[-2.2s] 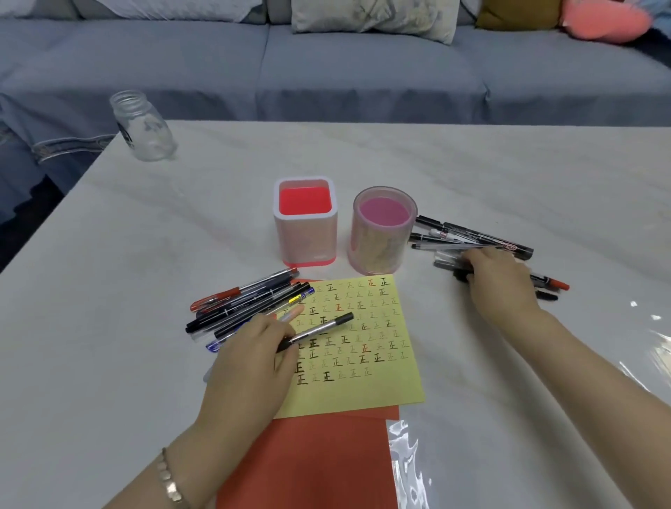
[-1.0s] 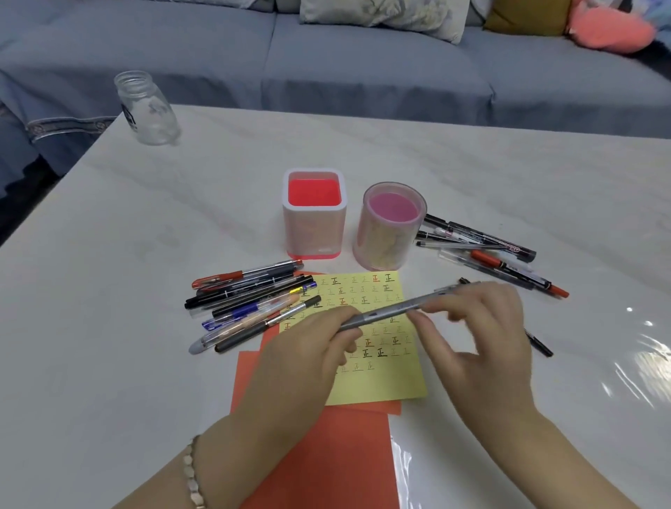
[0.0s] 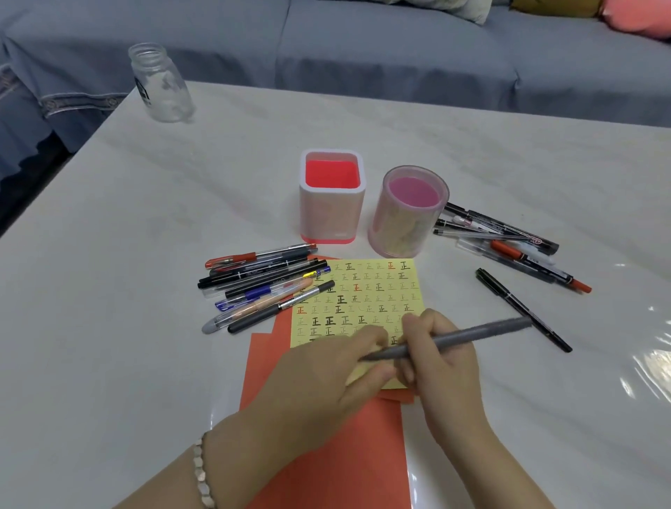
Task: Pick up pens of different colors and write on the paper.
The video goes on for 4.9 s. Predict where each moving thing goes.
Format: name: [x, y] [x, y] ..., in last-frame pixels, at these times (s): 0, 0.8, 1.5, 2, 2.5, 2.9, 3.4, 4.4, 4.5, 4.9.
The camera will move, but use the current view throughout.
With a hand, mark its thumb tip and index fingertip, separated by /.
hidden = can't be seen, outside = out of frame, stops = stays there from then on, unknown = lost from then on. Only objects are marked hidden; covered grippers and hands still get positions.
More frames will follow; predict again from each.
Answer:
gray felt-tip pen: [446, 340] [451, 371] [470, 347] [461, 346] [457, 346] [460, 345] [460, 345] [457, 346] [457, 345] [474, 349]
left hand: [390, 350]/[389, 336] [384, 370]/[380, 333] [393, 376]/[382, 323] [394, 376]/[383, 322] [395, 375]/[384, 321] [394, 375]/[383, 322] [394, 375]/[383, 321] [394, 375]/[383, 321] [394, 377]/[383, 322] [393, 376]/[382, 327]
right hand: [399, 309]/[415, 350] [407, 356]/[406, 329] [420, 317]/[427, 357] [411, 321]/[415, 355] [409, 322]/[410, 354] [412, 324]/[415, 355] [414, 328]/[418, 358] [407, 330]/[414, 360] [410, 328]/[417, 360] [427, 322]/[427, 352]

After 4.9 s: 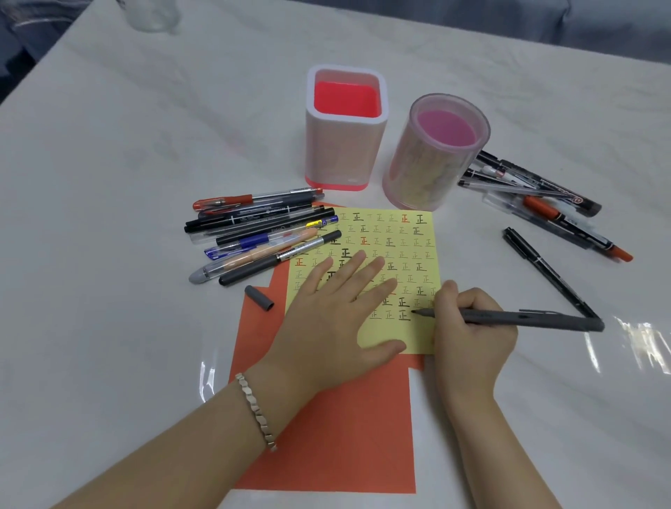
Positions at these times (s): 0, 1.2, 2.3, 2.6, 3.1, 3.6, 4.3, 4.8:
gray felt-tip pen: [507, 318] [513, 321] [407, 259] [327, 216] [275, 219] stops
gray pen cap: [259, 298] [352, 302] hidden hidden hidden hidden hidden hidden
black marker: [551, 275] [551, 275] [545, 256] [511, 256] [434, 292] [470, 294] [523, 316] [564, 318]
black marker cap: [518, 244] [518, 244] [527, 240] [499, 240] [398, 278] [395, 304] [303, 294] [275, 292]
left hand: [404, 341]/[393, 287] [357, 302]/[368, 297] [368, 280]/[385, 285] [276, 237]/[280, 234] [392, 297]/[394, 247] [415, 307]/[428, 301] [300, 289]/[299, 293] [421, 337]/[408, 291]
right hand: [447, 284]/[446, 318] [466, 278]/[446, 311] [536, 261]/[529, 248] [509, 265]/[502, 246] [399, 298]/[408, 301] [418, 261]/[419, 299] [478, 278]/[462, 293] [495, 264]/[485, 307]

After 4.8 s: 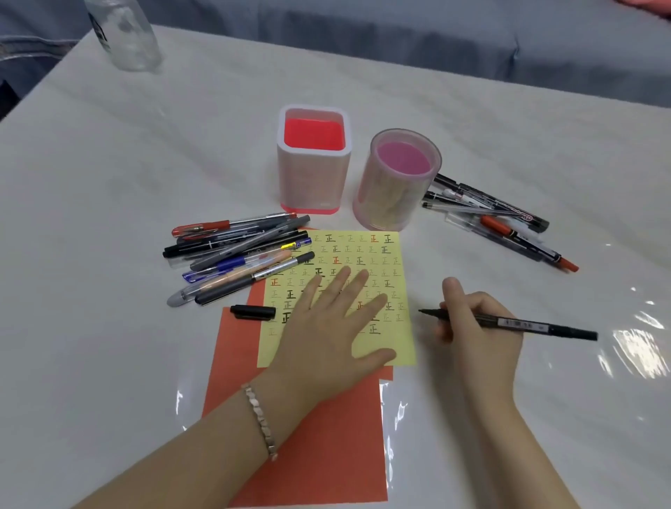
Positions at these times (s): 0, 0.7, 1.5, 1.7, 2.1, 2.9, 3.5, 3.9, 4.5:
black marker: [508, 324] [461, 322] [460, 322] [457, 320] [458, 321] [455, 321] [480, 322] [457, 325] [417, 320]
black marker cap: [253, 313] [253, 313] [253, 313] [253, 313] [253, 313] [253, 313] [253, 313] [253, 313] [279, 313]
yellow paper with written characters: [337, 297] [335, 296] [335, 296] [335, 296] [335, 296] [335, 296] [335, 296] [316, 299] [312, 299]
left hand: [391, 349]/[379, 306] [394, 351]/[386, 295] [395, 349]/[385, 295] [396, 350]/[385, 294] [394, 349]/[386, 294] [394, 350]/[385, 294] [391, 352]/[381, 301] [326, 324]/[328, 290] [307, 312]/[307, 306]
right hand: [451, 278]/[446, 317] [413, 301]/[419, 331] [414, 298]/[419, 329] [412, 302]/[420, 331] [413, 304]/[423, 332] [407, 305]/[418, 330] [432, 290]/[429, 317] [406, 290]/[408, 315] [435, 269]/[363, 290]

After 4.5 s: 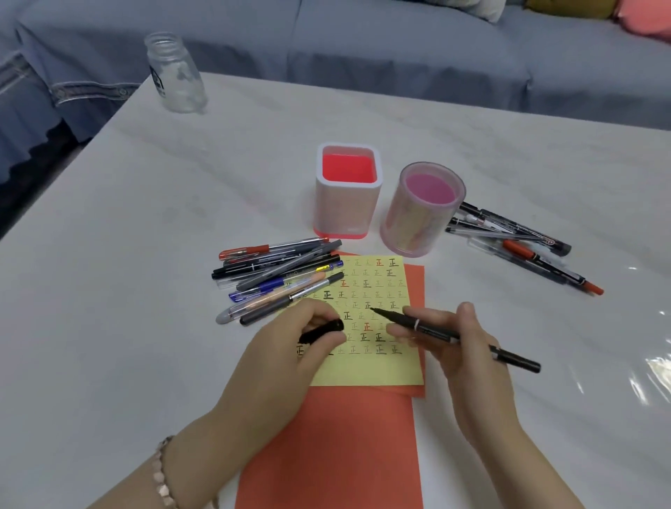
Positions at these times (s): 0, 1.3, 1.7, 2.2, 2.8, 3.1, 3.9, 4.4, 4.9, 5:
black marker: [456, 338] [540, 336] [423, 280] [299, 267] [292, 274] stops
black marker cap: [323, 331] [473, 345] [379, 296] hidden hidden hidden hidden hidden hidden hidden
red and black marker: [553, 267] [553, 267] [537, 256] [488, 281] [402, 283] [442, 324] [498, 345] [524, 350] [486, 348] [485, 347]
red marker cap: [518, 249] [518, 249] [518, 249] [458, 265] [352, 308] hidden hidden [276, 327] stops
left hand: [346, 331]/[348, 325] [464, 345]/[447, 348] [398, 286]/[405, 289] [271, 274]/[271, 268] [367, 296]/[377, 289] [400, 336]/[403, 337] [306, 331]/[320, 315] [408, 370]/[399, 325] [412, 374]/[402, 320] [412, 374]/[402, 320]
right hand: [468, 292]/[399, 311] [476, 312]/[502, 348] [553, 257]/[544, 244] [481, 284]/[472, 271] [412, 286]/[457, 263] [384, 297]/[408, 334] [465, 317]/[463, 337] [458, 304]/[454, 335] [433, 324]/[440, 355] [429, 321]/[438, 354]

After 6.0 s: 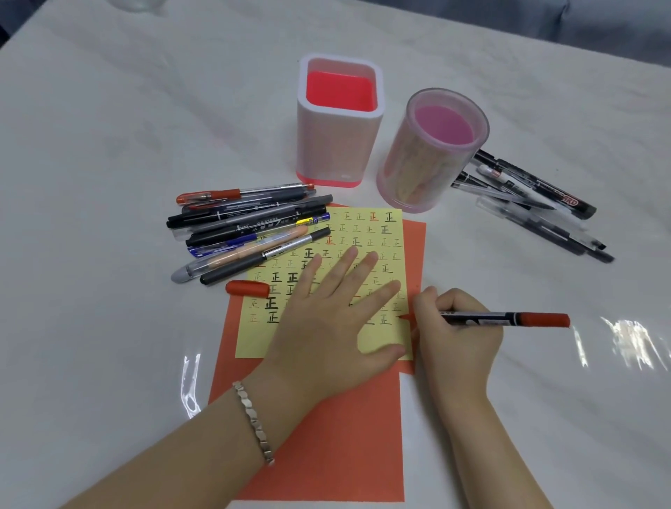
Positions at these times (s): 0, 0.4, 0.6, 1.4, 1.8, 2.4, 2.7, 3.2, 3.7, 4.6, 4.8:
red and black marker: [484, 318] [487, 319] [487, 319] [481, 319] [517, 327] [578, 319] [536, 307] [509, 318] [542, 332] [560, 309] [437, 234]
red marker cap: [247, 289] [247, 289] [247, 289] [247, 289] [247, 289] [247, 289] [296, 287] [353, 284] [378, 288] [394, 254] [397, 247]
yellow paper with written characters: [325, 281] [325, 281] [325, 281] [325, 281] [325, 281] [374, 277] stops
left hand: [405, 345]/[397, 283] [405, 344]/[394, 284] [404, 343]/[394, 283] [403, 345]/[396, 283] [403, 343]/[394, 284] [413, 301]/[411, 276] [294, 294]/[289, 289] [359, 293]/[381, 282] [391, 290]/[403, 277] [506, 318]/[485, 345] [412, 232]/[419, 217]
right hand: [425, 289]/[427, 322] [425, 293]/[427, 321] [427, 293]/[431, 322] [420, 298]/[429, 328] [456, 293]/[457, 321] [508, 278]/[505, 314] [468, 269]/[468, 305] [532, 257]/[427, 273] [565, 270]/[446, 279] [493, 284]/[523, 324] [462, 234]/[454, 239]

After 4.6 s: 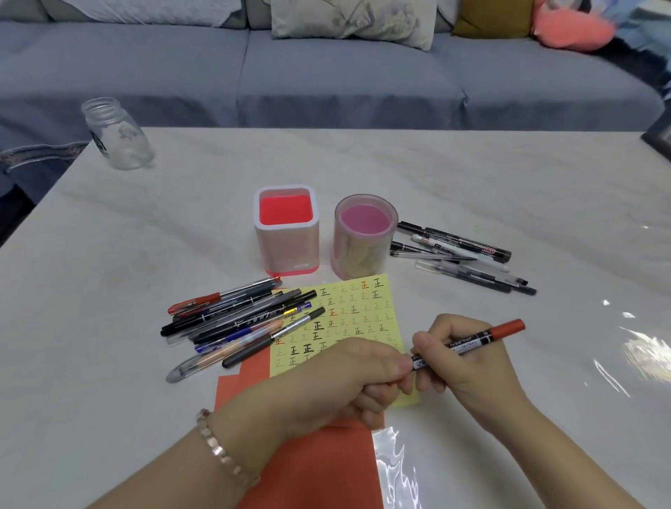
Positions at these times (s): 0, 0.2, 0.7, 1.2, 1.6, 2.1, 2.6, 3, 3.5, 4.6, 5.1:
red and black marker: [461, 346] [375, 301] [267, 317] [233, 308] stops
red marker cap: [338, 325] [341, 319] [263, 322] [194, 325] stops
translucent pen with black ends: [434, 256] [434, 256] [433, 260] [417, 345] [345, 370] [379, 378] [408, 370] [408, 383] [387, 389] stops
yellow paper with written characters: [338, 345] [338, 345] [338, 345] [338, 345] [338, 348] [370, 356] [360, 347] stops
left hand: [420, 361]/[407, 386] [348, 306]/[354, 293] [240, 334]/[244, 327] [274, 390]/[281, 364] [292, 406]/[285, 352] [309, 426]/[294, 361] [327, 411]/[320, 351] [324, 416]/[325, 361] stops
right hand: [400, 338]/[426, 364] [399, 296]/[395, 300] [453, 266]/[445, 256] [377, 321]/[382, 337] [302, 403]/[323, 362] [340, 415]/[350, 370] [406, 342]/[375, 320] [359, 344]/[354, 369] [341, 369]/[348, 408] [338, 371]/[346, 409] [340, 375]/[338, 405]

